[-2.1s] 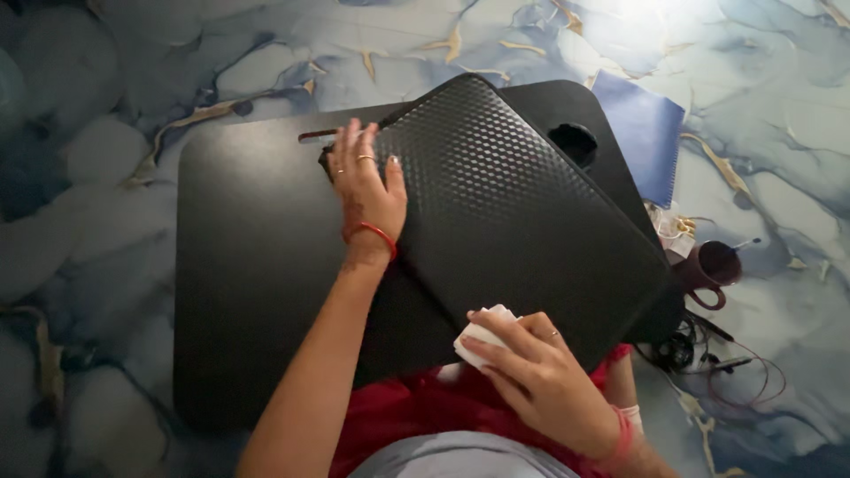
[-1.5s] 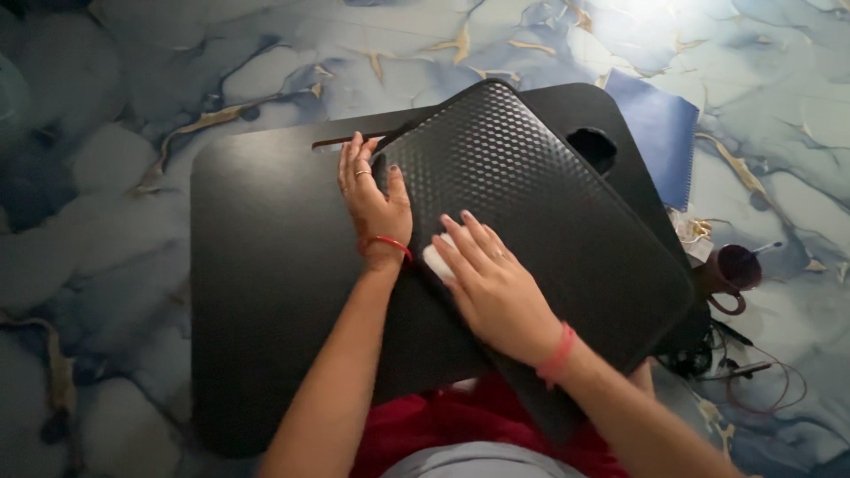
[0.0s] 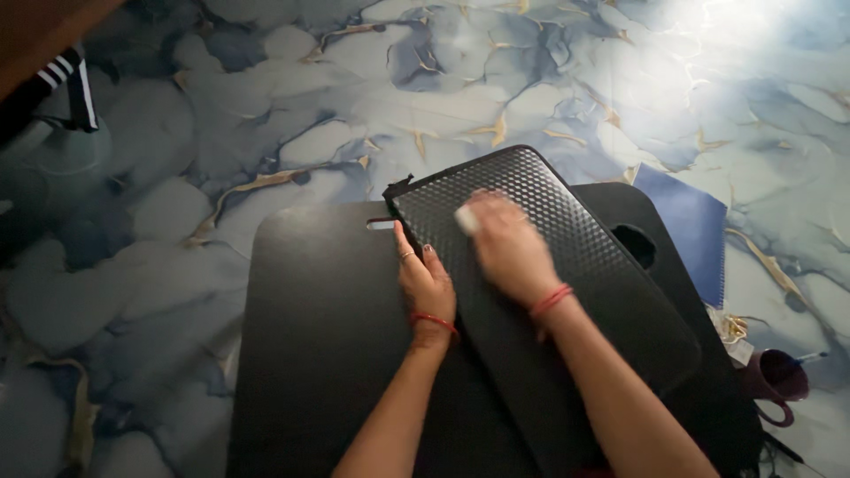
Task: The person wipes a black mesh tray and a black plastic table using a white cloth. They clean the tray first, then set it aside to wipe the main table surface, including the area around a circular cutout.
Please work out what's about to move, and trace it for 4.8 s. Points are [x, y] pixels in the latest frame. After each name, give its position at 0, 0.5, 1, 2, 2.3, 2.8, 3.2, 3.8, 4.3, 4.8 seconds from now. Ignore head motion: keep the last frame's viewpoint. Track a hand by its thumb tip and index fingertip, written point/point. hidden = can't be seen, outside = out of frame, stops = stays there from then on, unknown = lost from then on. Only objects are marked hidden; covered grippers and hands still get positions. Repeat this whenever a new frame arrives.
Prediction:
black textured laptop sleeve (mesh tray): [545, 305] [544, 305] [547, 308] [540, 292] [538, 290] [534, 282] [538, 281] [544, 285] [541, 292] [537, 298]
white folded cloth: [470, 219] [496, 172] [505, 161] [562, 260] [564, 281] [630, 292] [509, 374] [509, 334] [576, 245] [537, 212]
right hand: [477, 232]/[470, 204] [501, 181]/[500, 158] [507, 165]/[508, 153] [580, 268]/[570, 237] [573, 295]/[575, 259] [635, 307]/[643, 269] [531, 395]/[524, 349] [531, 358]/[522, 318] [590, 262]/[583, 231] [552, 222]/[543, 196]

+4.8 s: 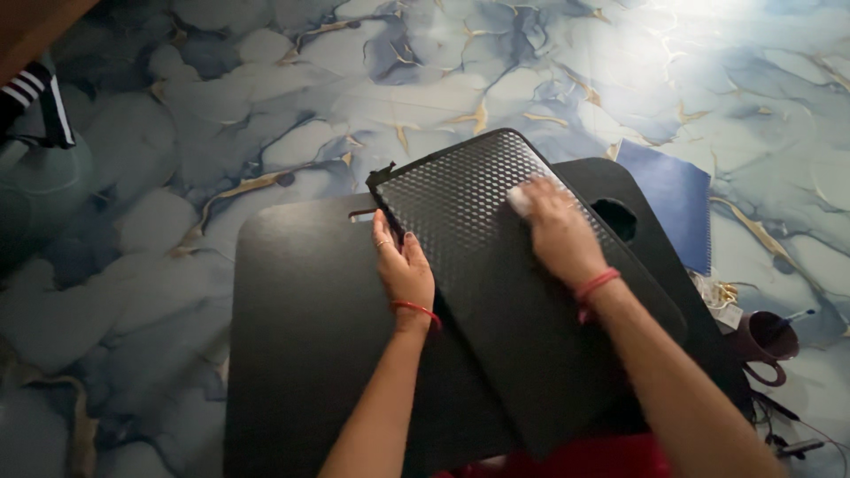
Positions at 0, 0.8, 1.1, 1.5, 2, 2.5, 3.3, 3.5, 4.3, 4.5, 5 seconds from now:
white folded cloth: [521, 200] [487, 162] [397, 197] [505, 151] [481, 267] [491, 279] [590, 272] stops
purple mug with a pen in it: [765, 341] [765, 341] [765, 341] [765, 341] [765, 341] [765, 341] [765, 341] [764, 321] [830, 287] [771, 224] [674, 198]
left hand: [409, 233]/[375, 210] [407, 235]/[380, 209] [414, 232]/[380, 207] [414, 233]/[381, 210] [416, 234]/[380, 212] [417, 234]/[382, 212] [412, 231]/[378, 211] [412, 230]/[371, 209] [422, 232]/[381, 213] stops
right hand: [536, 209]/[526, 184] [501, 174]/[495, 149] [424, 208]/[409, 178] [514, 162]/[512, 140] [507, 283]/[485, 246] [513, 295]/[497, 256] [772, 279]/[800, 264] [762, 312]/[818, 301] [785, 287]/outside [733, 233]/[804, 218] [650, 215]/[695, 189]

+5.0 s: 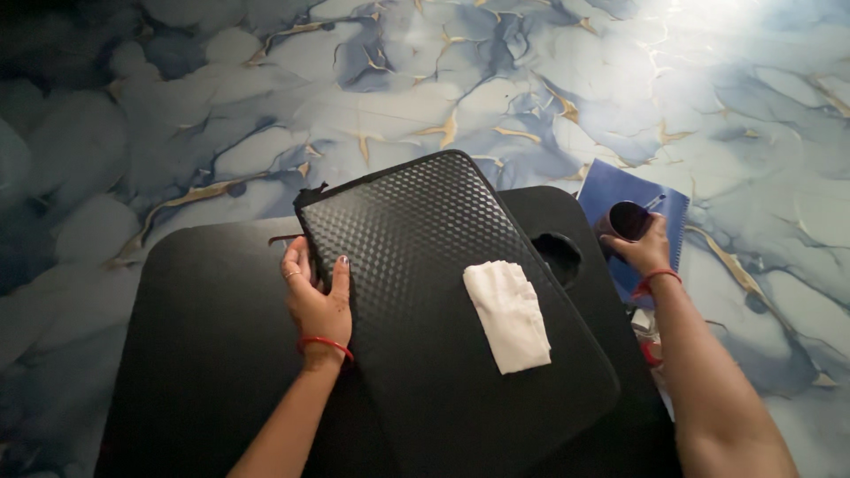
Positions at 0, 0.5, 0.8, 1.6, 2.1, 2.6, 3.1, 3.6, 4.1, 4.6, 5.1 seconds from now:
black textured laptop sleeve (mesh tray): [454, 321] [450, 330] [443, 335] stops
white folded cloth: [507, 316] [507, 316] [507, 316] [344, 250] [409, 185] [345, 266] [499, 281] [366, 249] [460, 261] [498, 285] [414, 287]
left hand: [341, 258]/[299, 237] [337, 263]/[297, 241] [327, 259]/[298, 237] [319, 263]/[305, 245] [310, 262]/[304, 248] [296, 262]/[297, 247] [299, 262]/[301, 246] [334, 259]/[300, 244] [342, 264]/[305, 249] [337, 265]/[304, 247] [336, 271]/[303, 248]
right hand: [604, 236]/[651, 212] [631, 228]/[681, 199] [514, 306]/[505, 266] [357, 288]/[322, 259] [409, 215]/[382, 181] [364, 307]/[319, 279] [508, 299]/[480, 262] [367, 290]/[339, 254] [464, 290]/[430, 249] [506, 307]/[478, 267] [422, 334]/[385, 292]

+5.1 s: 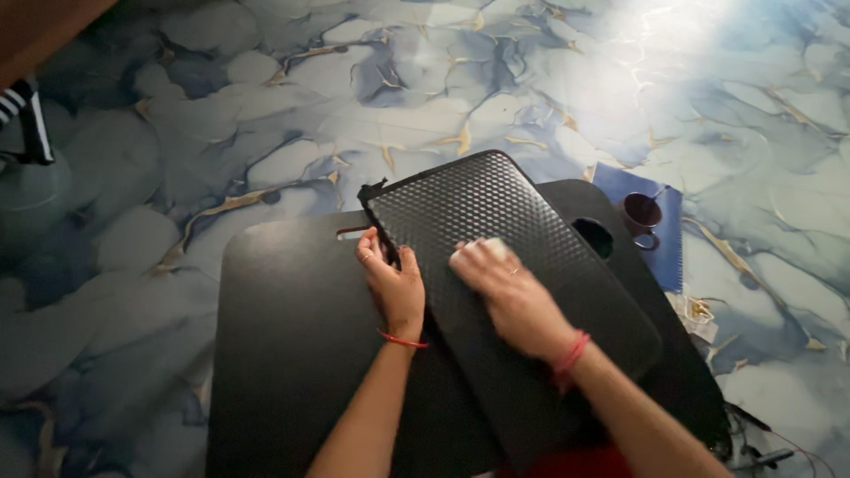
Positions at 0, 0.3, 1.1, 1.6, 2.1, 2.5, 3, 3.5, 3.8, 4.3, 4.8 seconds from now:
white folded cloth: [489, 251] [539, 204] [466, 174] [481, 169] [490, 240] [551, 244] [487, 296] [557, 271] [526, 324] [679, 303] [599, 297]
left hand: [405, 248]/[374, 228] [405, 248]/[375, 229] [391, 236]/[374, 228] [389, 238]/[376, 226] [389, 240]/[377, 230] [388, 241]/[380, 231] [392, 241]/[384, 231] [395, 241]/[384, 230] [395, 239]/[382, 227] [402, 240]/[389, 230] [418, 241]/[394, 227]
right hand: [494, 296]/[459, 259] [533, 229]/[511, 195] [462, 203]/[434, 169] [486, 186]/[471, 158] [490, 281]/[457, 246] [555, 268]/[534, 230] [496, 344]/[460, 300] [547, 303]/[530, 262] [536, 369]/[500, 328] [696, 306]/[701, 270] [676, 264]/[673, 247]

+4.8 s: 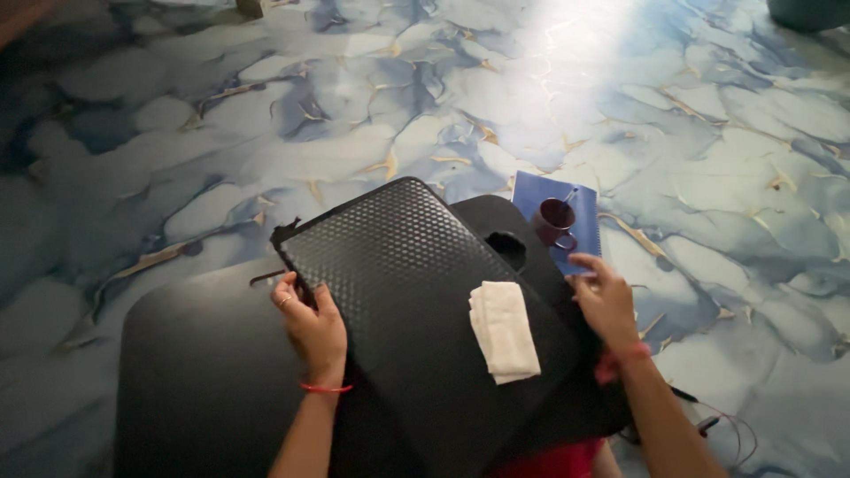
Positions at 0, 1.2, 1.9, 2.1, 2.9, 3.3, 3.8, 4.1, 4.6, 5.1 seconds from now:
black textured laptop sleeve (mesh tray): [428, 332] [443, 307] [442, 312] [443, 314] [500, 308] [572, 320] [638, 241] [613, 234] [565, 234] [555, 227]
purple mug with a pen in it: [554, 220] [688, 305] [711, 341] [707, 338] stops
left hand: [319, 286]/[293, 275] [323, 270]/[297, 264] [323, 271]/[299, 265] [326, 272]/[300, 267] [415, 293]/[394, 297] [476, 287]/[447, 301] [487, 269]/[479, 293] [491, 277]/[481, 299] [488, 284]/[482, 310] [488, 284]/[480, 311]
right hand: [576, 276]/[573, 259] [677, 317]/[693, 317] [695, 345]/[711, 349] [695, 338]/[719, 329] [596, 303]/[601, 300] [659, 346]/[640, 323] [722, 272]/[705, 264] [673, 261]/[662, 259] [607, 277]/[605, 269] [592, 267]/[595, 258]

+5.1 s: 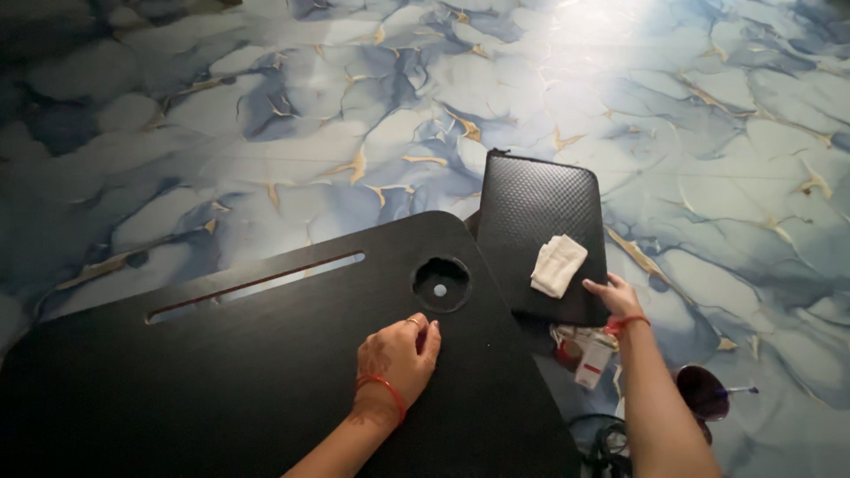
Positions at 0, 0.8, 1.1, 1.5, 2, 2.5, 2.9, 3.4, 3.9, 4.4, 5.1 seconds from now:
black textured laptop sleeve (mesh tray): [541, 236] [537, 224] [539, 217] [539, 192] stops
white folded cloth: [558, 266] [558, 266] [558, 266] [558, 266] [558, 266] [558, 266] [558, 266] [558, 266] [527, 203] [479, 248] [232, 338]
clear pouch with gold pill strips: [598, 351] [598, 351] [598, 351] [598, 351] [598, 351] [621, 328] [649, 358] stops
left hand: [435, 322]/[426, 351] [437, 324]/[430, 355] [441, 322]/[435, 348] [441, 326]/[434, 352] [436, 324]/[431, 349] [435, 324]/[427, 350] [432, 323]/[426, 353] [435, 326]/[429, 356] [439, 323]/[430, 353] [452, 323]/[451, 331] [263, 325]/[254, 310]
right hand: [583, 279]/[589, 267] [520, 303]/[495, 277] [512, 280]/[489, 260] [513, 260]/[492, 234] [527, 272]/[550, 225] [577, 307]/[603, 277] [556, 270]/[545, 262] [561, 317]/[561, 319] [523, 242]/[530, 224] [509, 250]/[521, 236] [279, 364]/[269, 324]

